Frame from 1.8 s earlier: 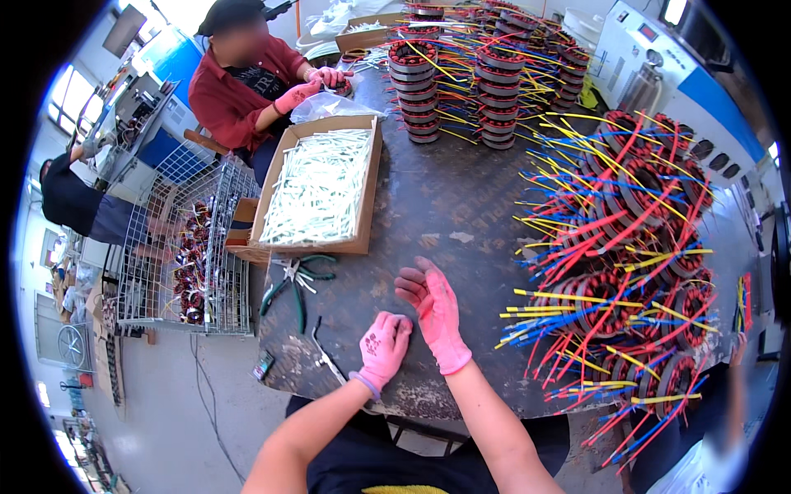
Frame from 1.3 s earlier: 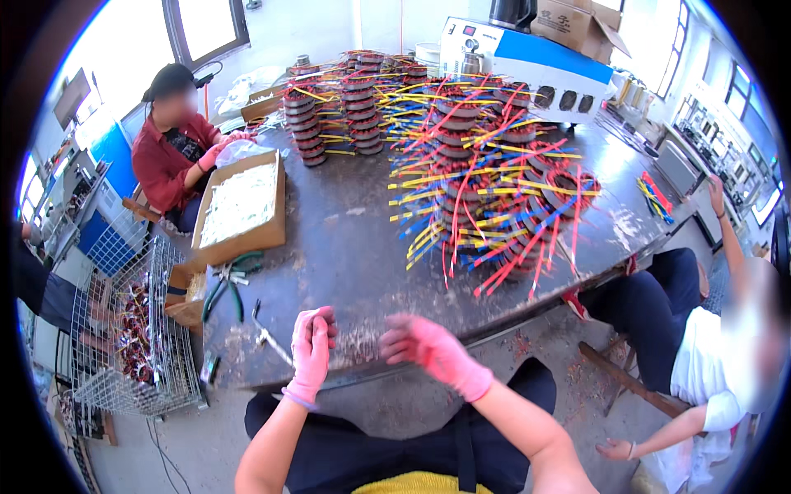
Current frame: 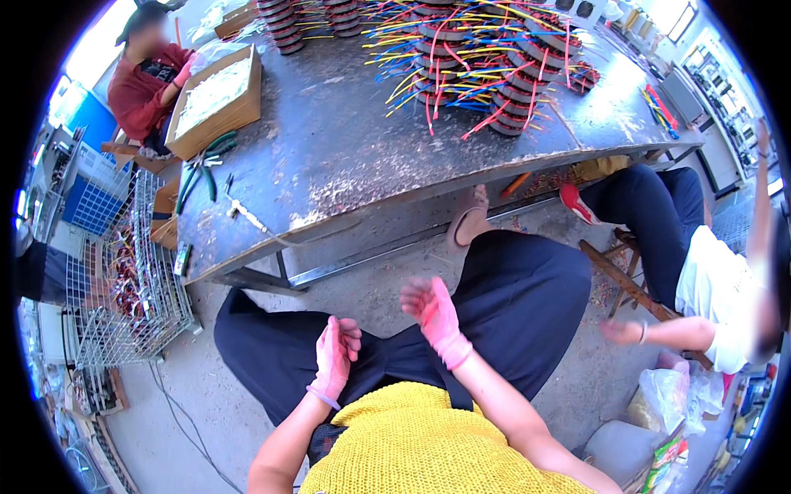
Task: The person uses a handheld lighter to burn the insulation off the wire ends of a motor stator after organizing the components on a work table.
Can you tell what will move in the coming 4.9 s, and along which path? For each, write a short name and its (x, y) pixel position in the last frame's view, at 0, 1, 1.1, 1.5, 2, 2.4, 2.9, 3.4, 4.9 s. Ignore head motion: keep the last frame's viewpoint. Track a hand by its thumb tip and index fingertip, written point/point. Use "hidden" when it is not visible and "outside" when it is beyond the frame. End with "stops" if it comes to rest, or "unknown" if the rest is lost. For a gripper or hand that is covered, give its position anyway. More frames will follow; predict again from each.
slim metal gas torch with bent nozzle: (239, 207) (239, 207) (239, 207) (239, 207) (239, 207) (239, 207) (241, 208) (334, 199) hidden
left hand: (330, 316)/(351, 323) (369, 289)/(362, 291) (365, 297)/(356, 295) (366, 316)/(376, 319) (361, 307)/(374, 302) (374, 330)/(374, 317) (359, 338)/(378, 333) (317, 276)/(327, 269) (366, 208)/(371, 194)
right hand: (437, 275)/(408, 280) (373, 252)/(379, 276) (375, 264)/(381, 288) (409, 309)/(385, 304) (407, 316)/(381, 314) (362, 246)/(349, 245) (255, 231)/(264, 211) (335, 226)/(332, 220) (382, 231)/(383, 213)

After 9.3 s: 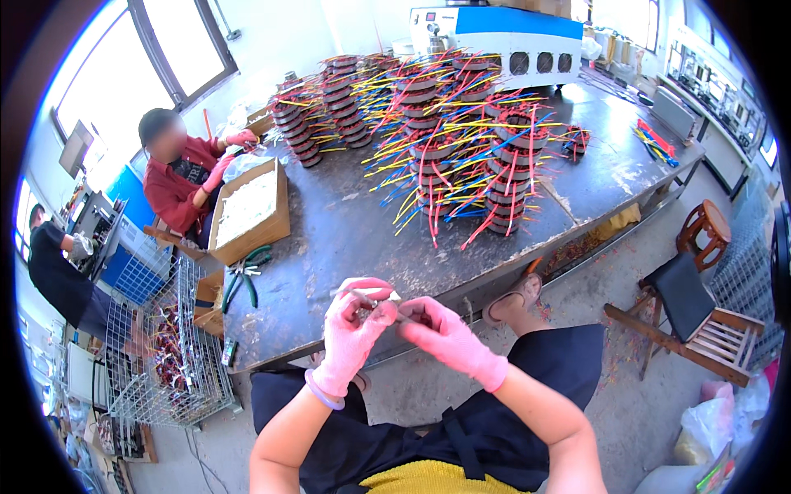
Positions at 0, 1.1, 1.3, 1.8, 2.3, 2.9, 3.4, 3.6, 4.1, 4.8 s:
slim metal gas torch with bent nozzle: (393, 306) (409, 349) (401, 354) (393, 353) (392, 379) (399, 356) (393, 352) (390, 351) (391, 363) (455, 324)
left hand: (392, 311)/(386, 292) (396, 349)/(400, 343) (387, 355)/(394, 349) (374, 350)/(384, 344) (375, 374)/(388, 375) (381, 352)/(397, 347) (373, 346)/(399, 351) (368, 343)/(391, 343) (328, 305)/(349, 318) (415, 351)/(420, 315)
right hand: (407, 324)/(396, 313) (422, 361)/(399, 369) (412, 368)/(395, 375) (404, 368)/(393, 374) (409, 397)/(393, 412) (408, 379)/(394, 374) (400, 370)/(389, 374) (399, 371)/(386, 372) (405, 383)/(393, 378) (464, 345)/(445, 350)

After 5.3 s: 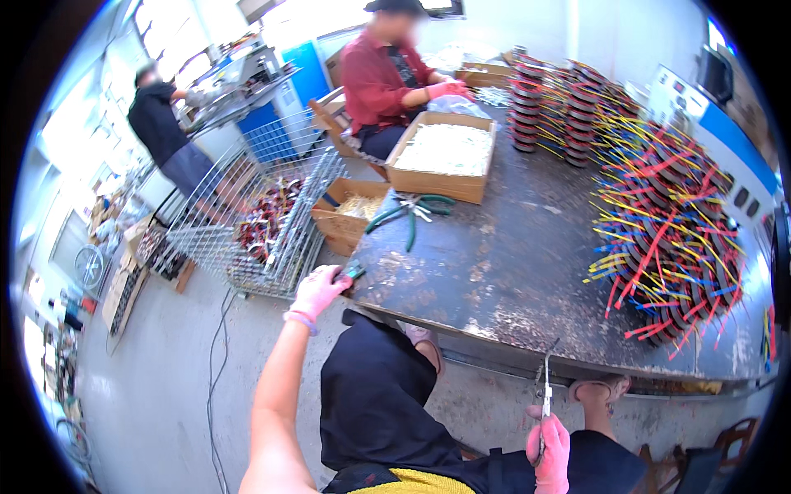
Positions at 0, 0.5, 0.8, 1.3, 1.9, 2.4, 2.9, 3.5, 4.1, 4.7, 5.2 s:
slim metal gas torch with bent nozzle: (548, 398) (541, 391) (537, 387) (530, 380) (518, 379) (514, 380) (516, 379) (524, 357) (519, 356) (529, 374) (521, 374)
small green lighter: (351, 275) (434, 251) (500, 282) (494, 295) (496, 313) (496, 315) (496, 313) (343, 274) (345, 289) (351, 284) (351, 284)
left hand: (349, 281)/(336, 267) (430, 259)/(438, 242) (495, 280)/(503, 273) (501, 303)/(501, 288) (510, 328)/(496, 303) (508, 328)/(499, 306) (507, 322)/(499, 303) (340, 274)/(335, 267) (339, 285)/(335, 280) (502, 347)/(516, 353) (506, 357)/(516, 370)
right hand: (549, 417)/(528, 415) (552, 378)/(553, 406) (551, 385)/(549, 410) (531, 400)/(516, 390) (516, 400)/(504, 387) (515, 403)/(500, 391) (515, 401)/(502, 390) (526, 379)/(512, 369) (524, 378)/(508, 369) (539, 397)/(510, 388) (532, 396)/(504, 398)

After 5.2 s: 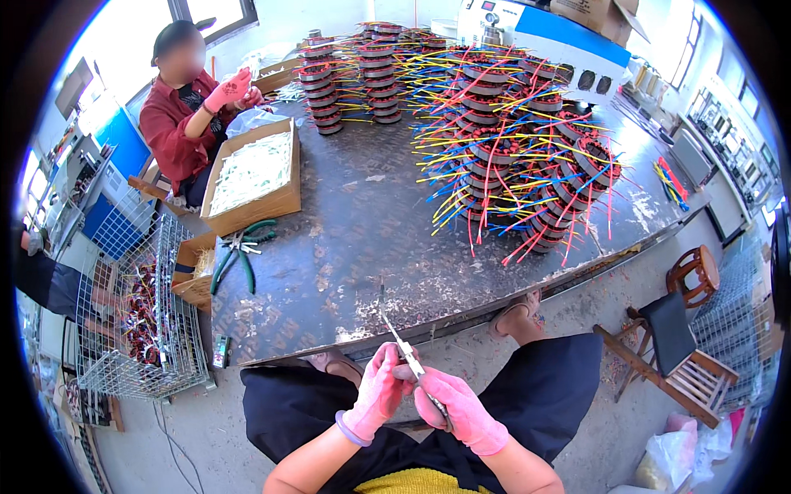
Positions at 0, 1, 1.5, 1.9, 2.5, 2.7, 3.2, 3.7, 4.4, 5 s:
slim metal gas torch with bent nozzle: (409, 354) (586, 347) (629, 331) (628, 333) (623, 340) (617, 342) (515, 368) (451, 350) (437, 379) (429, 383)
ring-shaped motor stator with colored wires: (487, 146) (487, 146) (487, 146) (487, 146) (487, 146) (475, 176) (357, 277) (343, 305) (342, 307) (350, 306)
left hand: (387, 345)/(407, 350) (466, 249)/(436, 217) (466, 216)/(434, 186) (444, 226)/(439, 200) (421, 147)/(396, 115) (499, 191)/(484, 137) (372, 310)/(356, 237) (369, 329)/(346, 275) (358, 336)/(340, 275) (359, 333)/(350, 275)
right hand: (427, 373)/(404, 387) (597, 378)/(560, 361) (638, 359)/(606, 344) (638, 361)/(605, 347) (631, 367)/(601, 357) (625, 372)/(594, 362) (529, 391)/(501, 392) (466, 368)/(449, 372) (448, 400)/(434, 397) (440, 402)/(425, 398)

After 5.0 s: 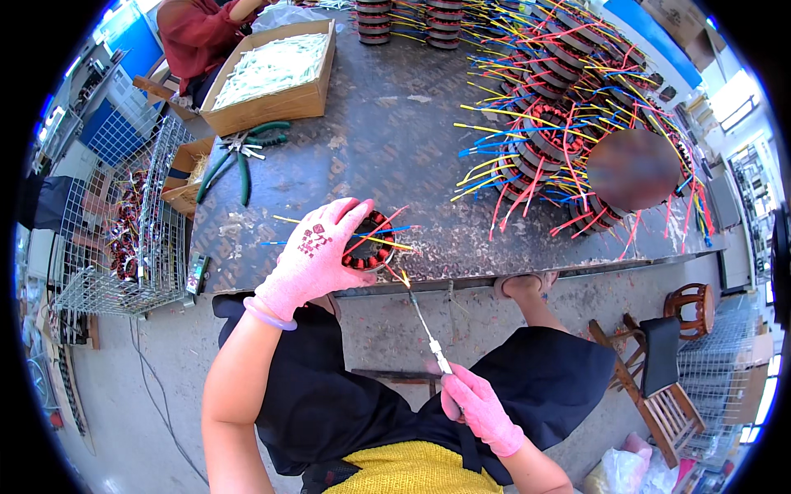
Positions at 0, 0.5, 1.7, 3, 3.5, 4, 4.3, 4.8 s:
ring-shaped motor stator with colored wires: (363, 241) (367, 241) (376, 244) hidden (385, 241) stops

